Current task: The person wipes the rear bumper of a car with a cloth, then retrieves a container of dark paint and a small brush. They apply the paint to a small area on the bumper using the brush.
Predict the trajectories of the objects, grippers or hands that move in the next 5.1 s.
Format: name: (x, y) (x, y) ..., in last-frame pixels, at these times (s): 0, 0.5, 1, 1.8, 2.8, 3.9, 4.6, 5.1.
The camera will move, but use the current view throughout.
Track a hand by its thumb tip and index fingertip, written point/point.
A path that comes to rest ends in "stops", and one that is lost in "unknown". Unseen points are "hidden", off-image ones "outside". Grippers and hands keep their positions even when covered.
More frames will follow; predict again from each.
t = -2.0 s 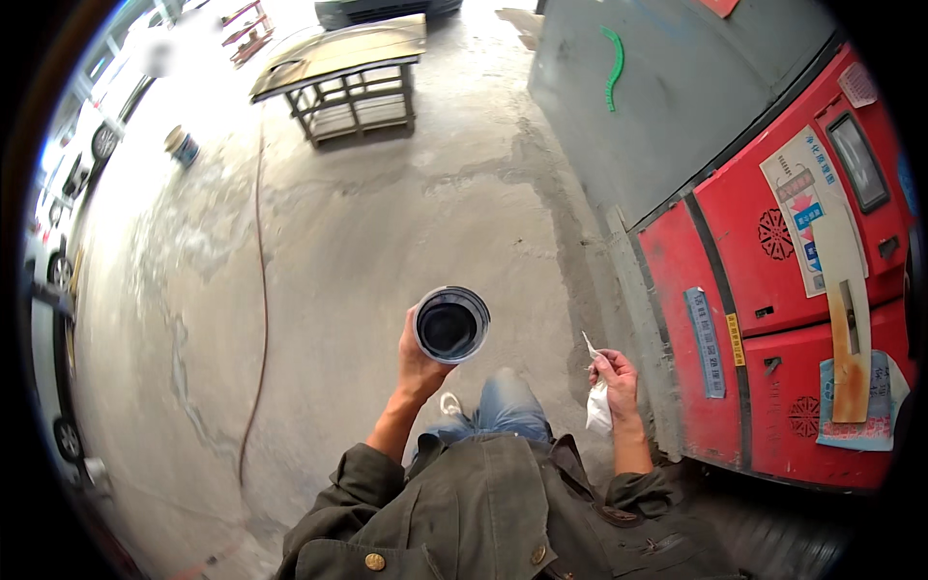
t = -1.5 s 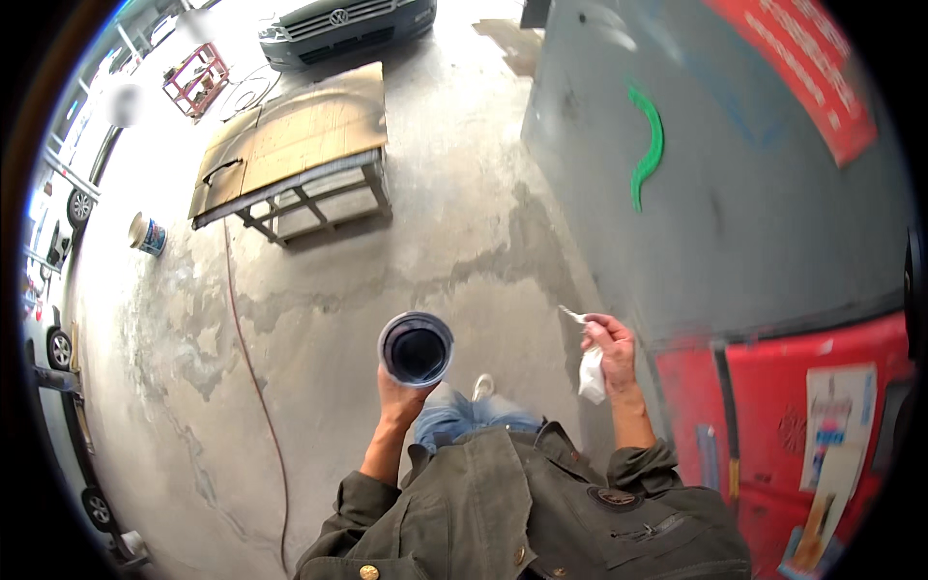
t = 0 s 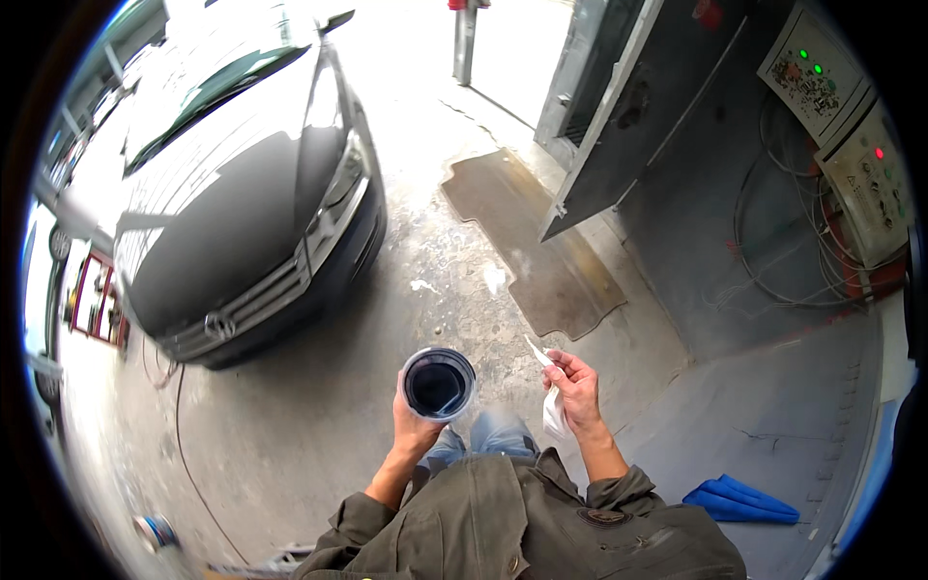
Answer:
clear plastic cup of dark blue paint: (438, 384) (469, 150) (547, 74) (670, 65) (719, 66) (721, 132) (719, 137) (717, 143)
white tissue twisted into a brush tip: (554, 399) (532, 192) (568, 123) (654, 98) (725, 97) (718, 130) (727, 128) (726, 134)
left hand: (463, 402)/(430, 364) (482, 160)/(465, 138) (549, 79)/(551, 70) (676, 73)/(678, 70) (719, 67)/(724, 70) (717, 130)/(725, 136) (712, 134)/(722, 137) (712, 141)/(721, 144)
right hand: (549, 367)/(545, 356) (533, 169)/(526, 172) (586, 117)/(578, 119) (664, 105)/(663, 106) (733, 105)/(734, 107) (723, 134)/(723, 136) stops

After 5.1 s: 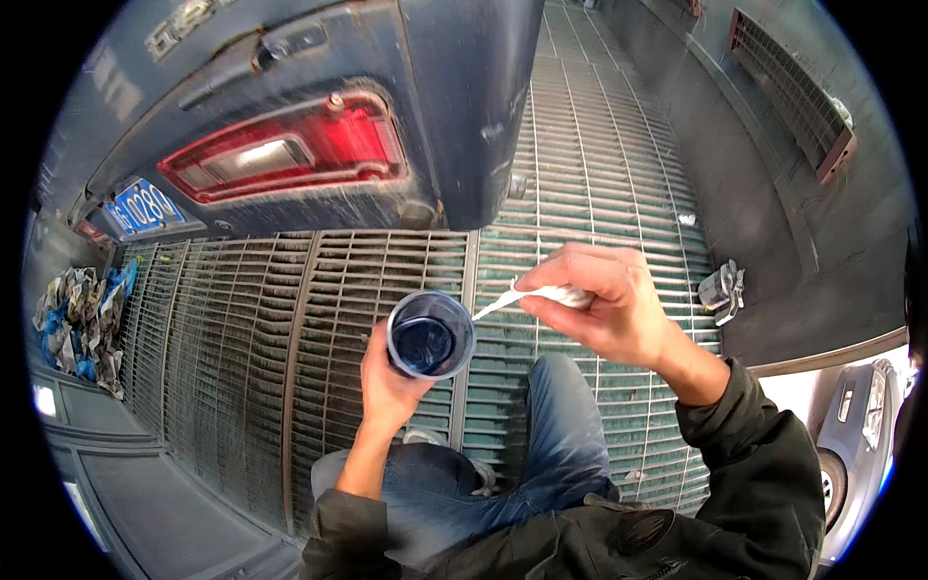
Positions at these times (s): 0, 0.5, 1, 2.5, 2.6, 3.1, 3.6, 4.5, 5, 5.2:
clear plastic cup of dark blue paint: (429, 336) (462, 330) (479, 336) (439, 318) (439, 318) (441, 320) (454, 321) (441, 313) stops
white tissue twisted into a brush tip: (552, 296) (539, 306) (509, 323) (565, 207) (564, 208) (568, 212) (518, 310) (581, 209) (567, 197) (565, 199)
left hand: (448, 364)/(410, 320) (462, 355)/(433, 302) (465, 354)/(450, 300) (460, 349)/(428, 296) (460, 349)/(428, 295) (461, 349)/(426, 295) (450, 347)/(420, 297) stops
right hand: (531, 308)/(524, 286) (525, 310)/(524, 301) (528, 328)/(535, 325) (531, 172)/(537, 166) (532, 173)/(537, 167) (534, 181)/(540, 178) (510, 313)/(521, 308) (545, 180)/(548, 169) (531, 160)/(535, 151) (530, 164)/(533, 154)

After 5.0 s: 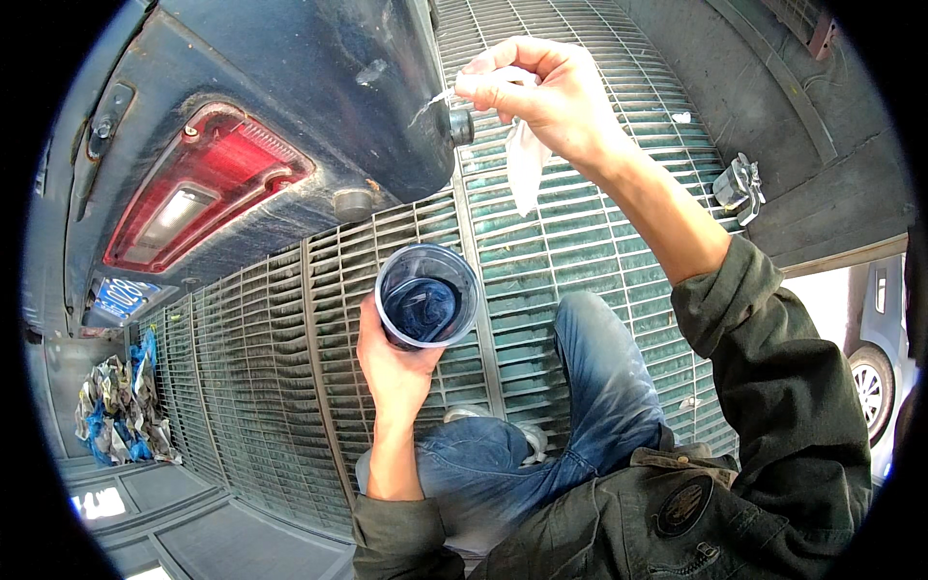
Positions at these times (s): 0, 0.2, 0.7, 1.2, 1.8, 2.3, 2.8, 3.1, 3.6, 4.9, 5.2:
clear plastic cup of dark blue paint: (426, 297) (426, 297) (425, 298) (425, 297) (424, 298) (423, 297) (424, 297) (424, 296) (431, 297) (416, 273) (405, 274)
white tissue twisted into a brush tip: (522, 123) (520, 127) (521, 125) (523, 127) (515, 133) (512, 139) (515, 142) (536, 200) (510, 270) (482, 247) (468, 205)
left hand: (451, 324)/(399, 283) (451, 324)/(399, 282) (451, 325)/(398, 282) (453, 324)/(399, 281) (452, 327)/(396, 284) (452, 324)/(395, 280) (450, 325)/(394, 281) (444, 323)/(391, 281) (440, 328)/(386, 284) (439, 311)/(389, 281) (432, 312)/(381, 281)
right hand: (459, 93)/(464, 81) (458, 98)/(463, 85) (458, 94)/(465, 82) (462, 94)/(468, 86) (452, 102)/(461, 91) (447, 108)/(455, 96) (452, 108)/(461, 99) (480, 186)/(475, 174) (484, 290)/(484, 274) (462, 265)/(456, 260) (439, 215)/(433, 206)

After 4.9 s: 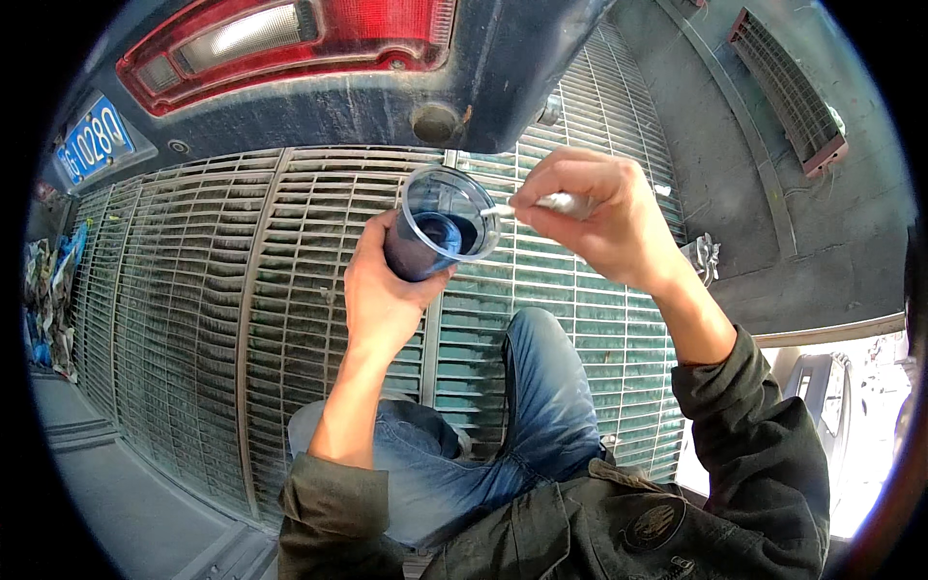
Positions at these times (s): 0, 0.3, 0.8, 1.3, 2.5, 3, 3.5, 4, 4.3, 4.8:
clear plastic cup of dark blue paint: (439, 223) (427, 221) (424, 215) (419, 216) (362, 289) (405, 273) (424, 289) (409, 268) (399, 260) (393, 261)
white tissue twisted into a brush tip: (555, 206) (563, 165) (541, 122) (547, 128) (513, 173) (531, 282) (458, 285) (493, 261) (535, 190) (539, 158)
left hand: (449, 267)/(406, 222) (442, 266)/(395, 221) (440, 262)/(393, 218) (437, 264)/(391, 221) (394, 332)/(368, 262) (407, 306)/(382, 247) (411, 310)/(396, 253) (414, 306)/(398, 248) stops
right hand: (528, 216)/(526, 209) (532, 163)/(531, 154) (513, 117)/(510, 108) (519, 122)/(518, 106) (500, 147)/(511, 144) (510, 277)/(508, 262) (477, 296)/(474, 287) (466, 269)/(470, 256) (516, 174)/(524, 165) (516, 138)/(527, 130)

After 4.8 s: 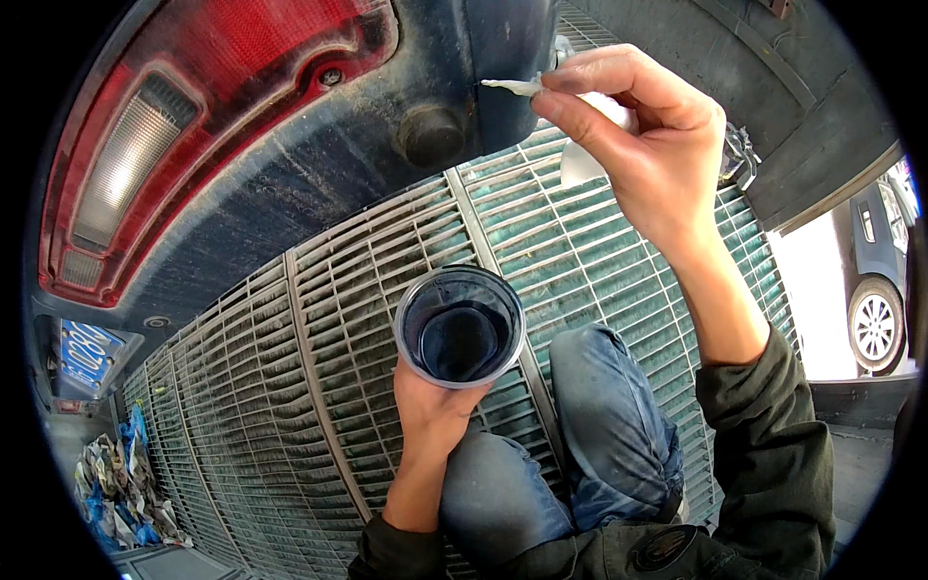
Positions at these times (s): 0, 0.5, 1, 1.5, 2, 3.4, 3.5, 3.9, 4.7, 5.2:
clear plastic cup of dark blue paint: (460, 328) (456, 331) (472, 335) (487, 339) (465, 333) (444, 336) (445, 337) (487, 344) stops
white tissue twisted into a brush tip: (589, 120) (587, 129) (604, 267) (530, 339) (611, 254) (558, 226) (569, 230) (611, 304) (594, 284) (595, 95)
left hand: (501, 365)/(450, 304) (500, 367)/(450, 306) (500, 367)/(445, 318) (497, 367)/(439, 319) (498, 367)/(444, 314) (493, 371)/(444, 318) (494, 369)/(444, 316) (493, 370)/(439, 323) stops
right hand: (544, 108)/(553, 90) (542, 117)/(550, 100) (561, 284)/(562, 264) (563, 341)/(555, 335) (568, 253)/(568, 230) (549, 149)/(553, 150) (564, 156)/(565, 150) (591, 317)/(576, 309) (568, 298)/(564, 293) (555, 94)/(552, 77)

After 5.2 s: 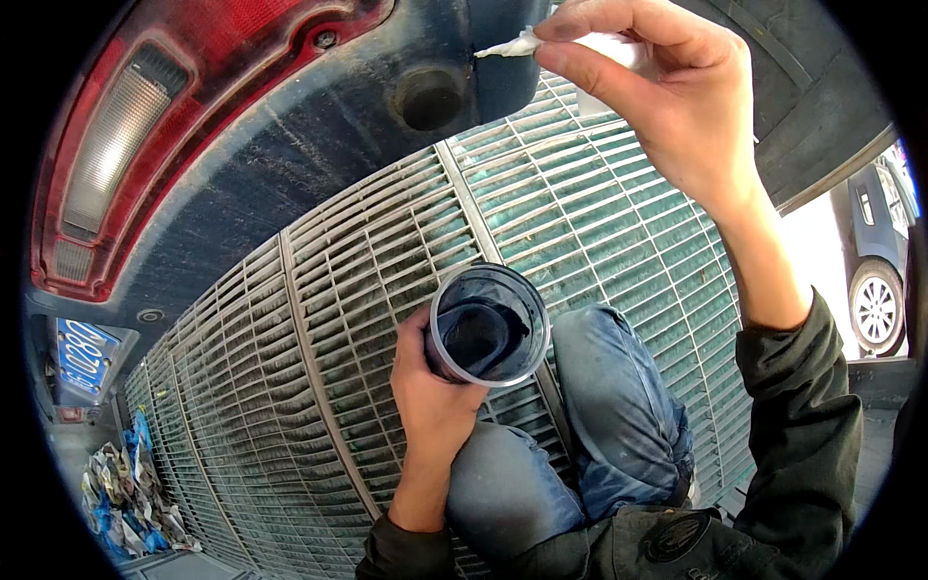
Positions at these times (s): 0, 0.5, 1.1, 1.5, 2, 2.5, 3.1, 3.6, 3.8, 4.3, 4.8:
white tissue twisted into a brush tip: (596, 54) (593, 34) (584, 47) (631, 103) (578, 319) (624, 249) (607, 30) (596, 31) (598, 38) (590, 49) (578, 44)
right hand: (555, 54)/(551, 36) (549, 37)/(547, 21) (546, 58)/(531, 41) (589, 138)/(579, 120) (565, 327)/(565, 317) (593, 265)/(586, 259) (564, 39)/(552, 24) (551, 46)/(543, 29) (556, 54)/(544, 37) (551, 65)/(538, 51) (546, 60)/(531, 41)

